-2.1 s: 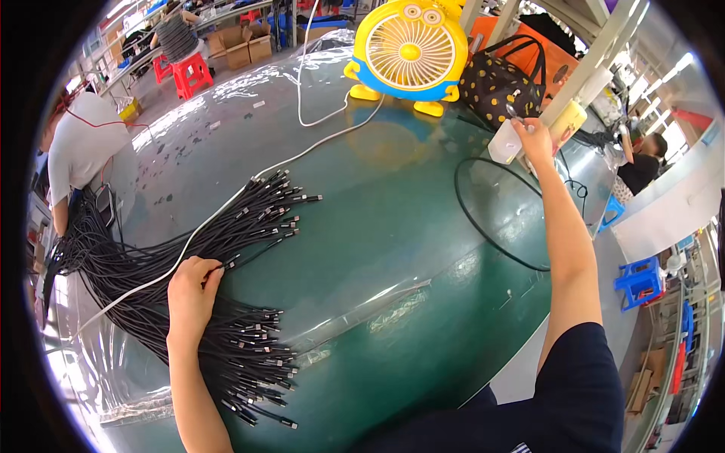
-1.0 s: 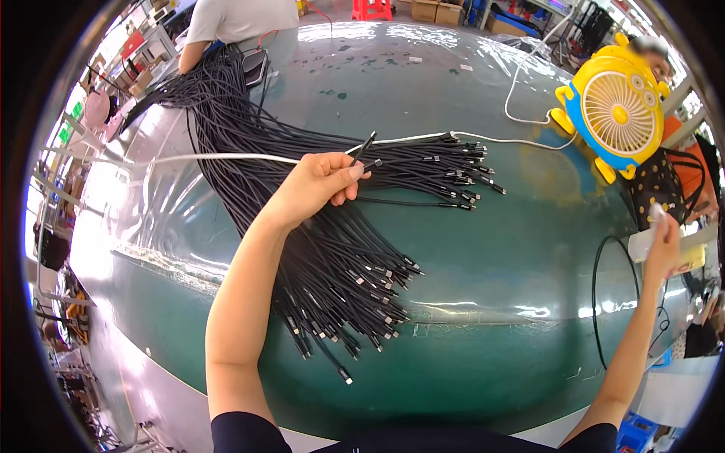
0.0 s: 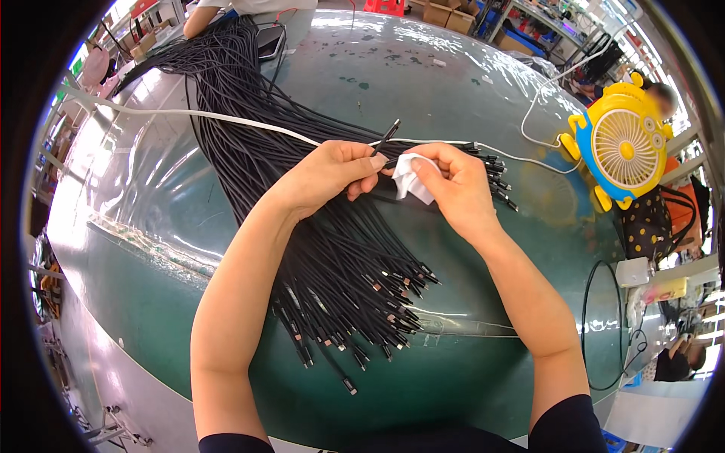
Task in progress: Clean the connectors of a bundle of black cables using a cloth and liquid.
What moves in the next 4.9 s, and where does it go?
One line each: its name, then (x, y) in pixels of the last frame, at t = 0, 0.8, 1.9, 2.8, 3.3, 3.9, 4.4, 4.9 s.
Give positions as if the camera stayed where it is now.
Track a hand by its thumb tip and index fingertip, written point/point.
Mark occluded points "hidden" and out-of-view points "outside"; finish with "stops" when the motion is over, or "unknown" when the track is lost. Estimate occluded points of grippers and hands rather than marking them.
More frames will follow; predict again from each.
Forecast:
white cleaning cloth: (413, 178) (411, 187) (440, 186) (425, 196) (423, 222) (526, 246) (523, 245) (444, 223)
small bunch of black cables: (381, 147) (391, 161) (410, 167) (413, 182) (403, 213) hidden hidden hidden
small bunch of black cables: hidden hidden hidden hidden hidden (450, 202) (458, 195) (427, 106)
left hand: (384, 159)/(388, 175) (400, 176)/(391, 179) (400, 164)/(401, 179) (412, 186)/(405, 189) (410, 206)/(398, 218) (412, 203)/(426, 186) (426, 197)/(430, 185) (430, 126)/(425, 140)
right hand: (416, 161)/(408, 159) (412, 174)/(410, 176) (443, 169)/(435, 163) (433, 182)/(424, 173) (434, 216)/(429, 205) (534, 241)/(531, 233) (531, 238)/(526, 232) (447, 215)/(432, 202)

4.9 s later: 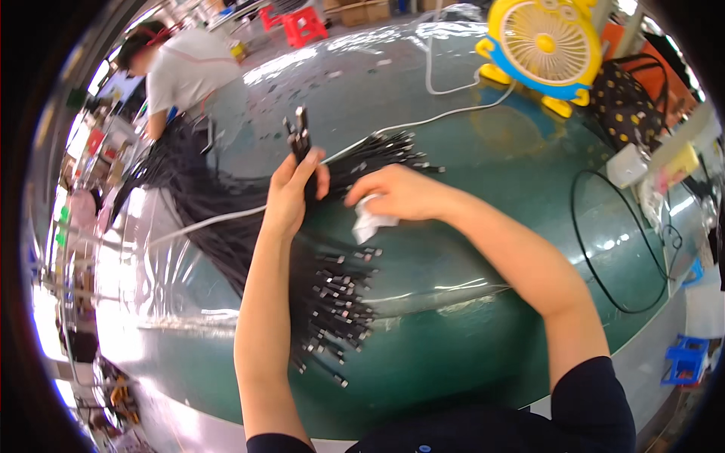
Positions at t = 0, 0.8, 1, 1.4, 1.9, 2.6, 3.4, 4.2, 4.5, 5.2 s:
white cleaning cloth: (372, 219) (385, 195) (363, 198) (371, 200) (368, 201) (390, 243) (378, 205) (381, 204) (387, 206) (378, 206)
small bunch of black cables: (299, 142) (342, 168) (333, 179) (341, 184) (332, 185) (338, 180) (347, 194) (335, 195) (353, 199) (331, 184)
left hand: (313, 153)/(319, 164) (345, 185)/(344, 190) (340, 197)/(339, 200) (346, 196)/(346, 214) (349, 200)/(350, 195) (350, 194)/(354, 202) (361, 207)/(363, 219) (356, 205)/(355, 217) (367, 212)/(361, 214) (341, 193)/(344, 206)
right hand: (368, 212)/(354, 207) (383, 191)/(373, 182) (360, 187)/(356, 171) (364, 189)/(367, 193) (367, 191)/(362, 185) (397, 238)/(388, 231) (381, 194)/(368, 181) (385, 198)/(377, 193) (382, 194)/(378, 192) (385, 198)/(377, 187)

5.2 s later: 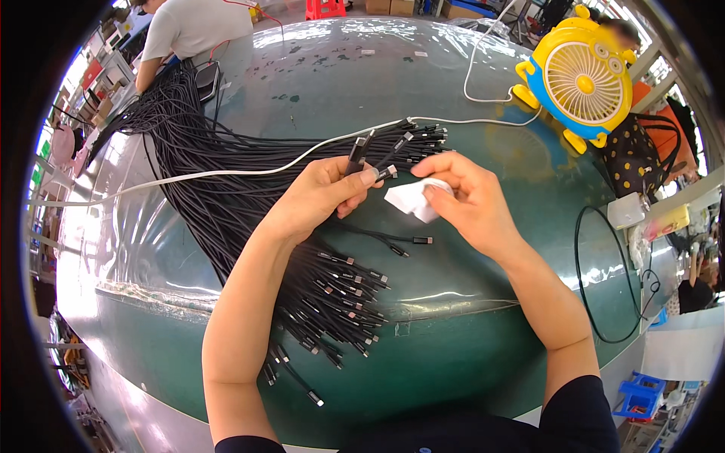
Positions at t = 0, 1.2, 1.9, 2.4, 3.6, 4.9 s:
white cleaning cloth: (416, 198) (407, 200) (415, 200) (414, 201) (413, 188) (397, 199)
small bunch of black cables: (365, 161) (376, 166) (372, 171) (376, 179) (371, 169) (377, 171)
left hand: (376, 174)/(372, 189) (387, 183)/(374, 193) (391, 180)/(381, 204) (395, 200)/(382, 197) (387, 181)/(390, 202) (373, 188)/(369, 194)
right hand: (427, 192)/(418, 177) (408, 191)/(406, 192) (410, 188)/(408, 187) (412, 191)/(408, 191) (410, 180)/(402, 180) (402, 187)/(393, 178)

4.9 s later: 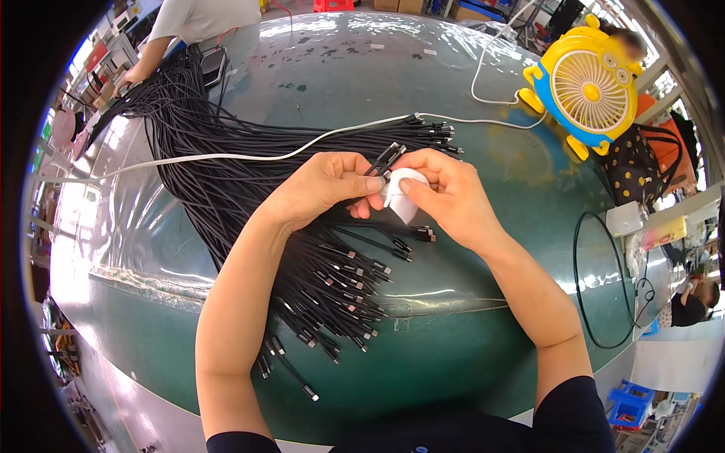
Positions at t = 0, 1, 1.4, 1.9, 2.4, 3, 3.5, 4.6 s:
white cleaning cloth: (403, 193) (405, 191) (418, 178) (425, 187) (424, 192) (418, 187) (426, 190) (431, 202)
small bunch of black cables: (384, 163) (386, 165) (390, 171) (399, 176) (393, 183) (387, 202) (398, 200) (404, 199)
left hand: (380, 180)/(375, 186) (387, 188)/(377, 195) (390, 187)/(388, 202) (398, 183)/(401, 204) (406, 194)/(385, 198) (401, 193)/(399, 227) (400, 189)/(395, 217) (397, 193)/(385, 216)
right hand: (409, 180)/(400, 171) (401, 192)/(402, 186) (422, 173)/(412, 157) (417, 181)/(415, 183) (420, 183)/(416, 180) (417, 181)/(405, 167) (425, 187)/(418, 181) (427, 195)/(418, 184)

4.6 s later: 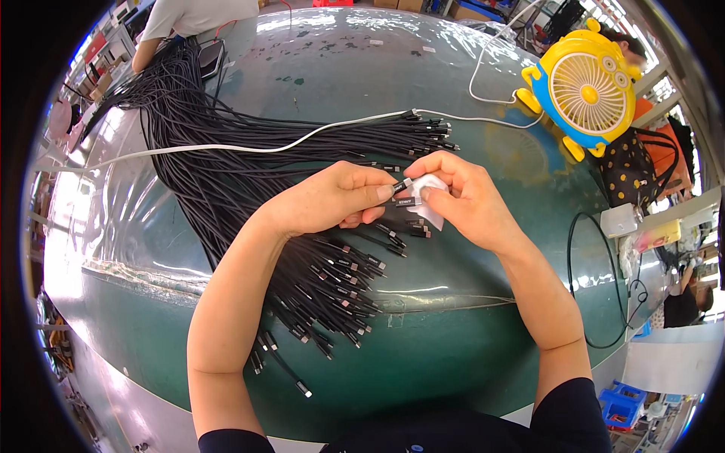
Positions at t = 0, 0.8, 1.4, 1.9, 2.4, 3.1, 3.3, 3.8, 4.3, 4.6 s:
white cleaning cloth: (427, 198) (474, 213) (385, 221) (357, 264) (374, 253) (350, 159) (354, 160) (356, 154) (359, 152) (356, 166)
small bunch of black cables: (401, 195) (397, 226) hidden hidden hidden hidden hidden hidden hidden hidden
small bunch of black cables: hidden (391, 164) (391, 164) (384, 157) (362, 155) (321, 124) (308, 128) (304, 136) (304, 140) (303, 145)
left hand: (394, 188)/(381, 211) (383, 201)/(367, 198) (336, 169)/(341, 152) (332, 158)/(336, 150) (324, 161)/(328, 149) (324, 155)/(326, 168) (325, 152)/(332, 168) (331, 153)/(336, 171) (332, 153)/(332, 166) (334, 161)/(326, 164)
right hand: (424, 191)/(415, 180) (482, 208)/(472, 205) (387, 223)/(380, 215) (362, 268)/(354, 261) (368, 249)/(363, 244) (344, 146)/(340, 143) (347, 148)/(346, 151) (346, 148)/(344, 144) (352, 154)/(347, 145) (351, 152)/(347, 148)

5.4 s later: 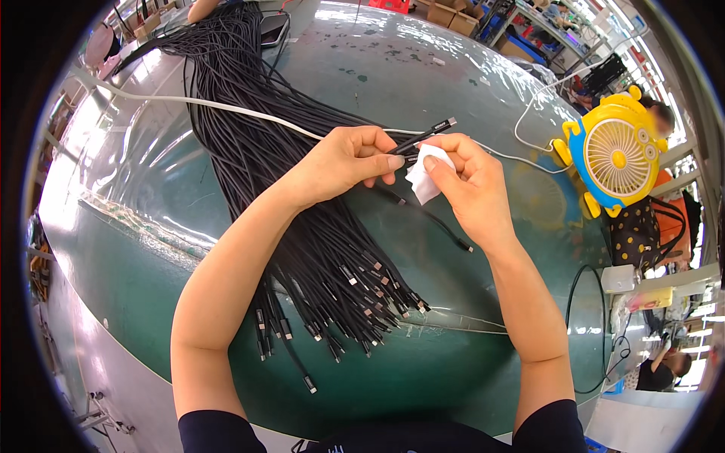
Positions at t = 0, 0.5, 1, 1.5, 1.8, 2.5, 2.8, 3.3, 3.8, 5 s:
white cleaning cloth: (428, 173) (423, 180) (424, 188) (430, 213) (414, 172) (426, 189) (419, 189) (444, 179) (438, 191) (513, 265)
small bunch of black cables: (408, 147) (403, 154) (394, 152) (398, 136) (402, 154) (394, 156) (409, 168) (415, 172) (422, 174) (389, 218)
left hand: (400, 158)/(396, 158) (405, 162)/(389, 185) (406, 178)/(397, 175) (396, 153)/(391, 165) (395, 153)/(392, 168) (402, 176)/(391, 172) (405, 184)/(394, 183) (409, 182)/(403, 200) (418, 174)/(413, 196) (395, 191)/(384, 186)
right hand: (430, 160)/(424, 150) (419, 168)/(412, 160) (425, 173)/(419, 162) (432, 203)/(423, 188) (416, 158)/(415, 149) (425, 175)/(420, 161) (418, 178)/(416, 175) (449, 171)/(442, 159) (438, 178)/(429, 175) (519, 256)/(512, 246)

